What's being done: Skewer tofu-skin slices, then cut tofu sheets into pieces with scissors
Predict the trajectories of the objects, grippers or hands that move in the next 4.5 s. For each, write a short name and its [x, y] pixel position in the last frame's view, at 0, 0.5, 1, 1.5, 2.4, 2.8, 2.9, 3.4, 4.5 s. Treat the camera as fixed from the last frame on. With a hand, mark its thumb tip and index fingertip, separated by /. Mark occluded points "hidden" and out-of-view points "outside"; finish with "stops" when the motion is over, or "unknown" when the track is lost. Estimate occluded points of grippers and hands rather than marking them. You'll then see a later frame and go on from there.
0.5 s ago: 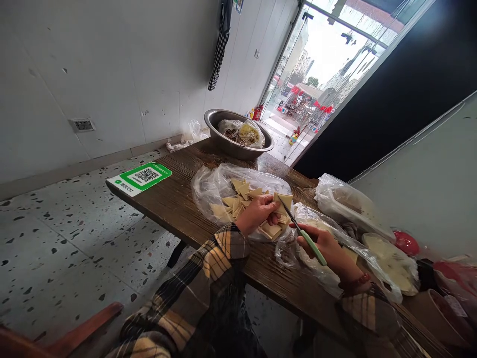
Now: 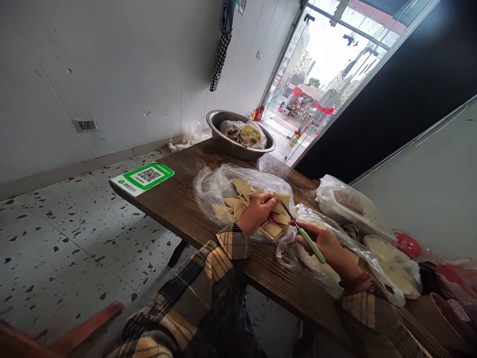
green-handled scissors: [300, 229] [297, 223] [305, 222] [308, 232] [308, 233] [308, 238] [307, 239] stops
square stack of tofu sheets: [277, 201] [275, 200] [263, 195] [260, 187] hidden hidden hidden hidden hidden
square stack of tofu sheets: hidden hidden [282, 216] [282, 216] [280, 202] [279, 196] stops
left hand: [281, 199]/[279, 206] [279, 200]/[278, 206] [275, 193]/[271, 186] [282, 209]/[289, 191] [278, 201]/[280, 204] [280, 198]/[278, 194] [281, 199]/[277, 195] [282, 198]/[275, 197] [284, 204]/[282, 200]
right hand: [294, 237]/[289, 226] [291, 229]/[287, 219] [299, 227]/[295, 220] [303, 238]/[298, 229] [303, 239]/[297, 227] [302, 247]/[298, 232] [301, 248]/[297, 233] [298, 246]/[289, 233] [299, 241]/[289, 231]

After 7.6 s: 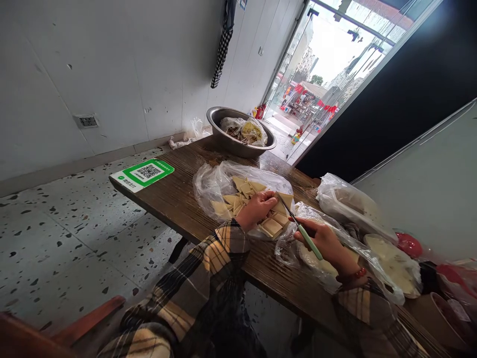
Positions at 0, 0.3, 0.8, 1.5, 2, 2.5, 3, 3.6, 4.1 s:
green-handled scissors: [299, 226] [300, 225] [311, 234] [314, 238] [314, 236] [314, 238] [315, 252] [319, 252] [327, 254]
square stack of tofu sheets: [279, 201] [275, 199] [269, 194] hidden hidden hidden hidden hidden hidden
long strip of tofu sheets: hidden hidden hidden [283, 224] [279, 223] [281, 207] [282, 199] [290, 193] [300, 193]
left hand: [279, 201]/[277, 205] [279, 200]/[276, 204] [278, 198]/[278, 186] [283, 222]/[290, 215] [281, 216]/[288, 214] [279, 207]/[279, 203] [275, 194]/[271, 192] [280, 191]/[276, 194] [285, 196]/[286, 198]
right hand: [294, 232]/[289, 220] [294, 231]/[290, 220] [305, 238]/[299, 229] [310, 243]/[300, 230] [311, 242]/[301, 229] [312, 245]/[300, 229] [323, 266]/[297, 244] [326, 266]/[298, 248] [337, 271]/[302, 243]

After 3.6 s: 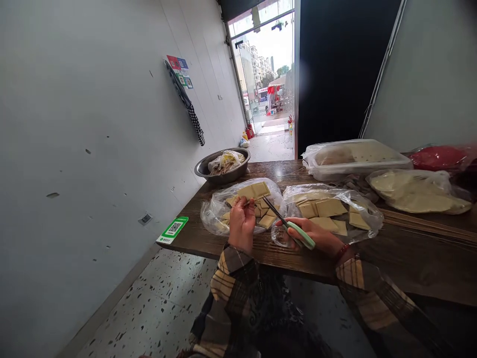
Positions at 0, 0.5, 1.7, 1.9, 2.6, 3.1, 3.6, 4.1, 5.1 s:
green-handled scissors: [287, 223] [290, 221] [290, 221] [284, 222] [284, 215] [284, 217] [283, 216] [284, 213] [269, 210]
long strip of tofu sheets: [253, 192] [255, 189] [262, 197] [254, 197] [259, 197] [255, 200] [259, 203] [258, 207] [240, 197]
left hand: [245, 195]/[242, 199] [248, 197]/[245, 198] [259, 202]/[256, 200] [255, 201]/[253, 198] [260, 199]/[258, 198] [259, 199]/[257, 198] [263, 203]/[262, 202] [257, 205]/[259, 204] [242, 198]/[242, 198]
right hand: [286, 230]/[277, 228] [291, 230]/[276, 222] [290, 231]/[276, 221] [285, 233]/[272, 223] [282, 225]/[275, 218] [280, 225]/[274, 220] [279, 223]/[274, 220] [279, 220]/[276, 216] [265, 217]/[261, 213]

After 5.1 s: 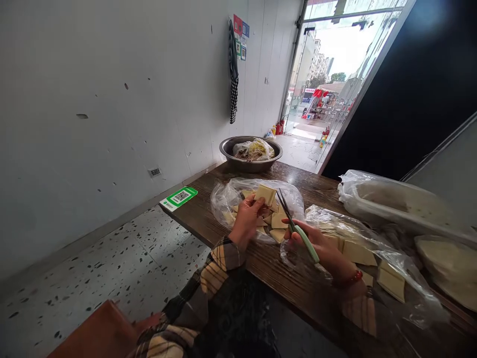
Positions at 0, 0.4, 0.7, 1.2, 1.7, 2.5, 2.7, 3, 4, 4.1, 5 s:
green-handled scissors: [294, 226] [290, 233] [290, 233] [291, 234] [293, 235] [290, 234] [290, 232] [290, 232] [288, 232] [289, 232] [308, 220]
long strip of tofu sheets: [265, 196] [266, 195] [270, 199] [272, 199] [273, 200] [269, 203] [271, 203] [272, 203] [270, 203] [271, 203] [252, 197]
left hand: [267, 198]/[266, 198] [268, 198]/[264, 197] [271, 201]/[267, 199] [274, 202]/[267, 203] [277, 202]/[269, 204] [274, 202]/[268, 203] [276, 206]/[270, 206] [279, 207]/[270, 208] [276, 204]/[271, 206] [277, 204]/[271, 206] [259, 199]/[259, 192]
right hand: [291, 234]/[281, 223] [288, 240]/[277, 231] [287, 241]/[275, 234] [288, 241]/[276, 233] [289, 242]/[277, 233] [285, 240]/[277, 234] [285, 239]/[277, 233] [285, 238]/[277, 232] [282, 237]/[276, 232] [282, 237]/[276, 232] [303, 222]/[296, 218]

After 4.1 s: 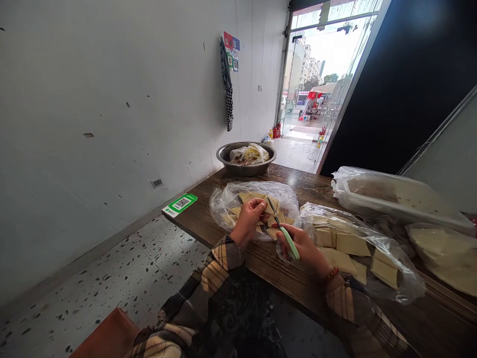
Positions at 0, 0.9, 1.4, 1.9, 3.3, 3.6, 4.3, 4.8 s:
green-handled scissors: [282, 228] [299, 215] [301, 215] [303, 214] [303, 215] [303, 213] [311, 212] [305, 211]
long strip of tofu sheets: [264, 202] [248, 198] hidden hidden hidden hidden hidden hidden
square stack of tofu sheets: hidden [285, 221] [285, 221] [285, 221] [289, 221] [284, 217] [295, 216] [291, 219]
left hand: [269, 202]/[265, 205] [254, 200]/[254, 193] [282, 226]/[280, 221] [279, 222]/[279, 222] [279, 224]/[282, 218] [274, 214]/[278, 213] [281, 218]/[288, 210] [288, 220]/[283, 221]
right hand: [275, 232]/[271, 229] [294, 217]/[289, 215] [295, 217]/[290, 213] [297, 217]/[291, 212] [296, 218]/[291, 213] [296, 217]/[291, 213] [301, 216]/[299, 209] [295, 221]/[295, 207]

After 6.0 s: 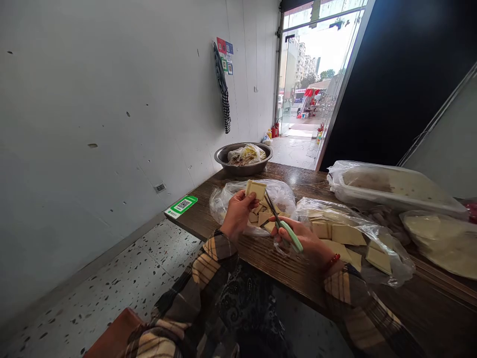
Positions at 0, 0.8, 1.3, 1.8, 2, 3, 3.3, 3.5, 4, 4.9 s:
green-handled scissors: [281, 222] [280, 222] [280, 222] [280, 222] [280, 222] [281, 222] [281, 221] [281, 220] [282, 220] [297, 209]
square stack of tofu sheets: [256, 190] [263, 195] [264, 195] [263, 195] [262, 195] [262, 199] [262, 199] [262, 199] [262, 198] [254, 199]
left hand: [257, 193]/[254, 193] [266, 197]/[263, 199] [267, 197]/[263, 199] [265, 197]/[262, 199] [265, 197]/[261, 199] [269, 199]/[265, 205] [268, 199]/[265, 204] [267, 199]/[264, 204] [270, 195]/[267, 202] [253, 195]/[251, 190]
right hand: [278, 228]/[270, 222] [277, 232]/[268, 223] [277, 233]/[269, 223] [276, 232]/[269, 224] [276, 230]/[269, 224] [274, 229]/[270, 223] [275, 228]/[271, 223] [274, 228]/[271, 222] [275, 228]/[272, 220] [291, 212]/[287, 208]

